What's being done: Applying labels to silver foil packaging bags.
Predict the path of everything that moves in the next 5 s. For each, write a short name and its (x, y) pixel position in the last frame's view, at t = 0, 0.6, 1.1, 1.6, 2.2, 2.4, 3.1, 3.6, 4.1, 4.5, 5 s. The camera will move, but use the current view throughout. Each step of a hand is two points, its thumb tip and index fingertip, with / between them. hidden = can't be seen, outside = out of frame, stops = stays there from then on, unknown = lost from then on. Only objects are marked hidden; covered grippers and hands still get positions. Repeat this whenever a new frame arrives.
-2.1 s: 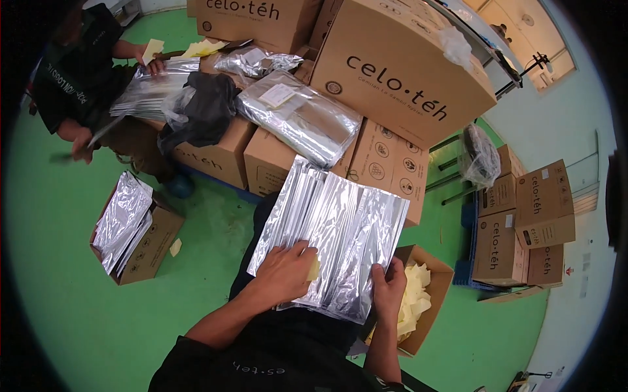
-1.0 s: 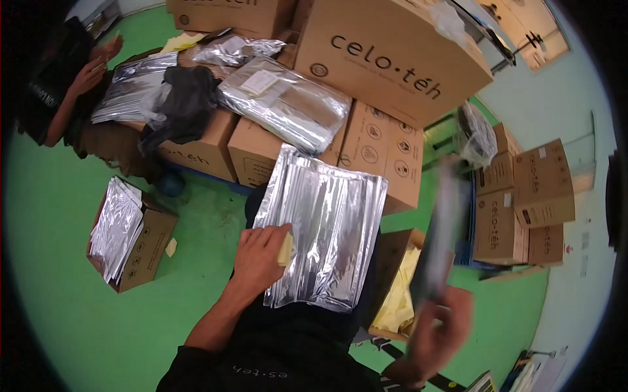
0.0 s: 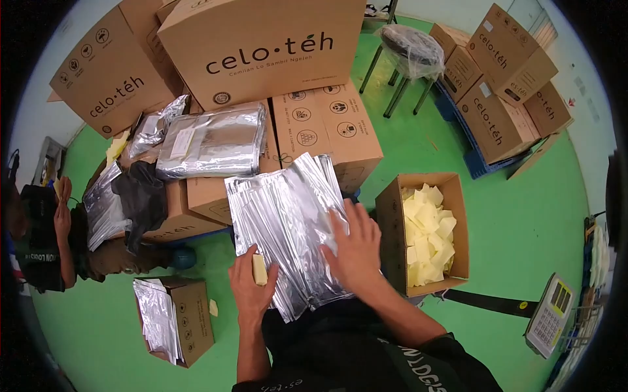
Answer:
stack of silver foil bags: (289, 233) (290, 234) (298, 231) (290, 222) (293, 217) stops
pad of yellow-backed labels: (259, 269) (246, 243) (232, 246) (229, 243) (226, 239) (225, 238) (261, 213) (255, 216) (296, 260) (291, 257) (293, 256)
left hand: (276, 266)/(257, 246) (275, 245)/(237, 228) (261, 244)/(254, 222) (246, 228)/(249, 220) (252, 230)/(262, 222) (246, 233)/(236, 222) (270, 210)/(256, 195) (260, 217)/(241, 194) (307, 251)/(311, 228) (303, 250)/(310, 236) (313, 251)/(311, 241)
right hand: (326, 251)/(332, 214) (326, 247)/(352, 215) (338, 241)/(334, 231) (331, 217)/(333, 201) (334, 207)/(351, 183) (315, 238)/(322, 205) (307, 251)/(314, 219) (316, 256)/(321, 219) (308, 283)/(282, 229) (311, 273)/(301, 223) (327, 255)/(327, 249)

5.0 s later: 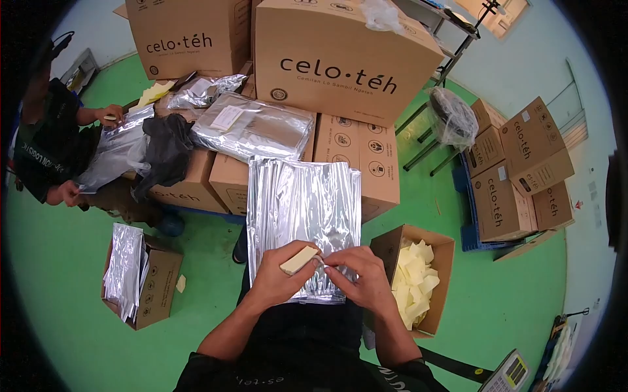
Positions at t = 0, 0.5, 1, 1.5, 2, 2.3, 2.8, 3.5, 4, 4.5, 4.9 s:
pad of yellow-backed labels: (298, 261) (300, 276) (298, 277) (307, 280) (307, 270) (303, 263) (299, 260) (325, 282) (289, 256) (279, 249) (270, 243)
white printed label: hidden hidden hidden hidden hidden (332, 241) (335, 239) (329, 243) (311, 234) (311, 234) (322, 232)
left hand: (319, 263)/(319, 253) (316, 282)/(320, 269) (315, 286)/(317, 273) (315, 286)/(318, 270) (315, 270)/(314, 254) (319, 260)/(316, 243) (323, 262)/(320, 248) (330, 272)/(329, 255) (279, 253)/(286, 237) (285, 254)/(297, 238) (276, 247)/(280, 218)
right hand: (330, 270)/(332, 264) (320, 287)/(325, 280) (321, 289)/(323, 285) (323, 281)/(325, 275) (330, 261)/(334, 257) (333, 258)/(336, 255) (336, 261)/(338, 256) (344, 259)/(340, 254) (326, 233)/(328, 237) (327, 242)/(345, 229) (352, 234)/(365, 230)

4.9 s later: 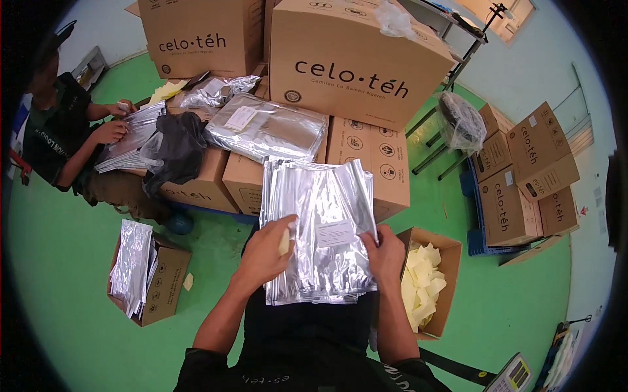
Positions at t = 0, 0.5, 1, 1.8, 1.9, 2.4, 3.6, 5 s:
pad of yellow-backed labels: (284, 242) (221, 263) (132, 298) (315, 278) (314, 279) (309, 264) (318, 277) (306, 267)
silver foil bag: (334, 228) (271, 211) (125, 264) (130, 257) stops
white printed label: (335, 233) (287, 245) hidden hidden hidden hidden hidden hidden
left hand: (290, 247)/(294, 218) (228, 249)/(224, 236) (119, 292)/(123, 287) (331, 270)/(339, 261) (331, 269)/(340, 264) (327, 270)/(327, 260) (328, 281)/(330, 267) (325, 271)/(322, 257)
right hand: (364, 235)/(376, 232) (366, 237)/(369, 226) (386, 235)/(380, 234) (315, 302)/(316, 249) (318, 301)/(320, 249) (339, 271)/(340, 264) (336, 275)/(340, 272) (332, 271)/(334, 267)

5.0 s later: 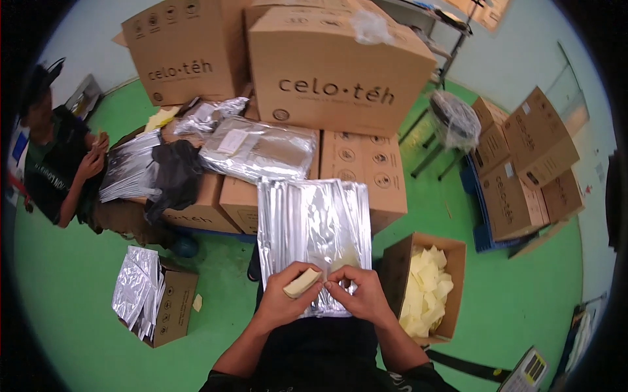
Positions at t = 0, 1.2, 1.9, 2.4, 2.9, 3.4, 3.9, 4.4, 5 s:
pad of yellow-backed labels: (302, 283) (304, 281) (298, 274) (260, 258) (188, 298) (155, 329) (286, 282) (310, 273) (313, 281)
silver foil bag: (331, 241) (331, 241) (331, 241) (329, 230) (204, 242) (131, 301) (134, 288) stops
white printed label: (341, 261) (327, 255) (318, 255) (342, 237) (224, 255) hidden hidden hidden hidden
left hand: (321, 285)/(317, 272) (293, 280)/(301, 264) (287, 275)/(292, 260) (280, 263)/(269, 244) (183, 283)/(183, 271) (143, 314)/(150, 314) (296, 288)/(300, 274) (328, 278)/(328, 267) (331, 285)/(329, 273)
right hand: (329, 285)/(331, 280) (336, 250)/(339, 245) (345, 259)/(364, 223) (370, 242)/(377, 240) (361, 239)/(361, 227) (383, 244)/(381, 243) (333, 286)/(330, 264) (340, 280)/(341, 272) (335, 290)/(338, 283)

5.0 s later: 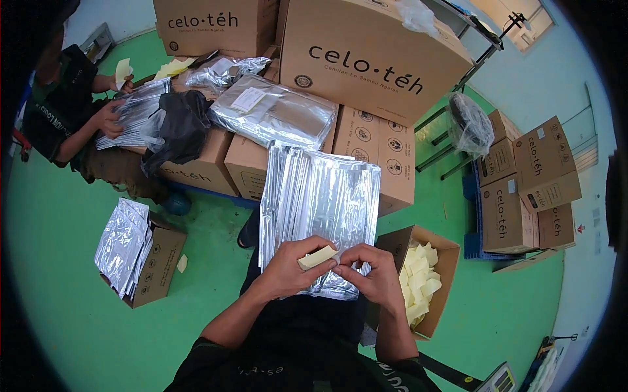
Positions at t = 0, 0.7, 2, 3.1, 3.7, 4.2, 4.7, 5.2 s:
pad of yellow-backed labels: (317, 258) (320, 268) (269, 233) (302, 255) (302, 250) (259, 227) (133, 280) (199, 246)
silver foil bag: (339, 220) (339, 220) (339, 220) (339, 220) (339, 220) (331, 220) (127, 232) (120, 242)
white printed label: hidden hidden (311, 226) (324, 231) (326, 231) (338, 237) hidden hidden
left hand: (335, 265)/(334, 252) (332, 273)/(333, 260) (299, 236)/(294, 222) (291, 252)/(298, 243) (294, 252)/(307, 231) (288, 239)/(274, 201) (124, 263)/(127, 257) (193, 236)/(202, 228)
right hand: (338, 270)/(342, 264) (338, 271)/(343, 265) (439, 256)/(440, 258) (339, 236)/(342, 236) (360, 242)/(373, 236) (395, 236)/(397, 230) (397, 229)/(388, 226) (386, 240)/(382, 235)

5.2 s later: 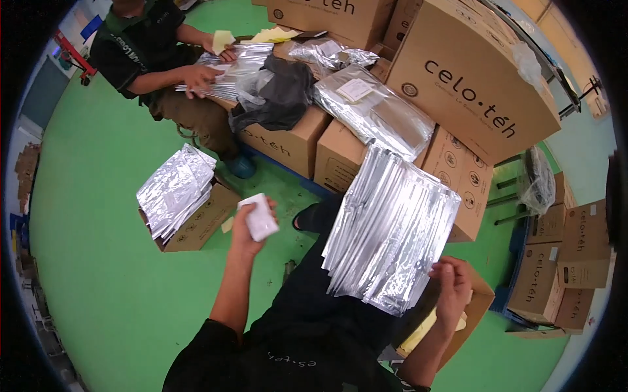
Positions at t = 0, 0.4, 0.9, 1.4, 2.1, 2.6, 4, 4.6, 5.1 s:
pad of yellow-backed labels: (258, 217) (383, 276) (384, 262) (381, 272) (388, 282) (390, 275) (366, 241) (362, 239) (287, 206)
silver foil bag: (409, 238) (409, 238) (409, 238) (409, 238) (409, 238) (409, 238) (409, 238) (388, 226) (364, 209)
white printed label: hidden hidden hidden hidden hidden hidden (399, 229) (445, 255) (465, 262)
left hand: (255, 205)/(267, 199) (403, 275)/(413, 268) (400, 273)/(402, 266) (391, 283)/(397, 272) (388, 285)/(400, 272) (393, 278)/(402, 265) (389, 252)/(391, 236) (362, 242)/(363, 226) (325, 217)/(319, 196)
right hand: (446, 266)/(443, 259) (376, 303)/(397, 252) (408, 277)/(413, 270) (397, 286)/(404, 281) (399, 281)/(405, 276) (404, 274)/(409, 270) (467, 298)/(468, 297) (449, 269)/(443, 266) (466, 277)/(462, 273)

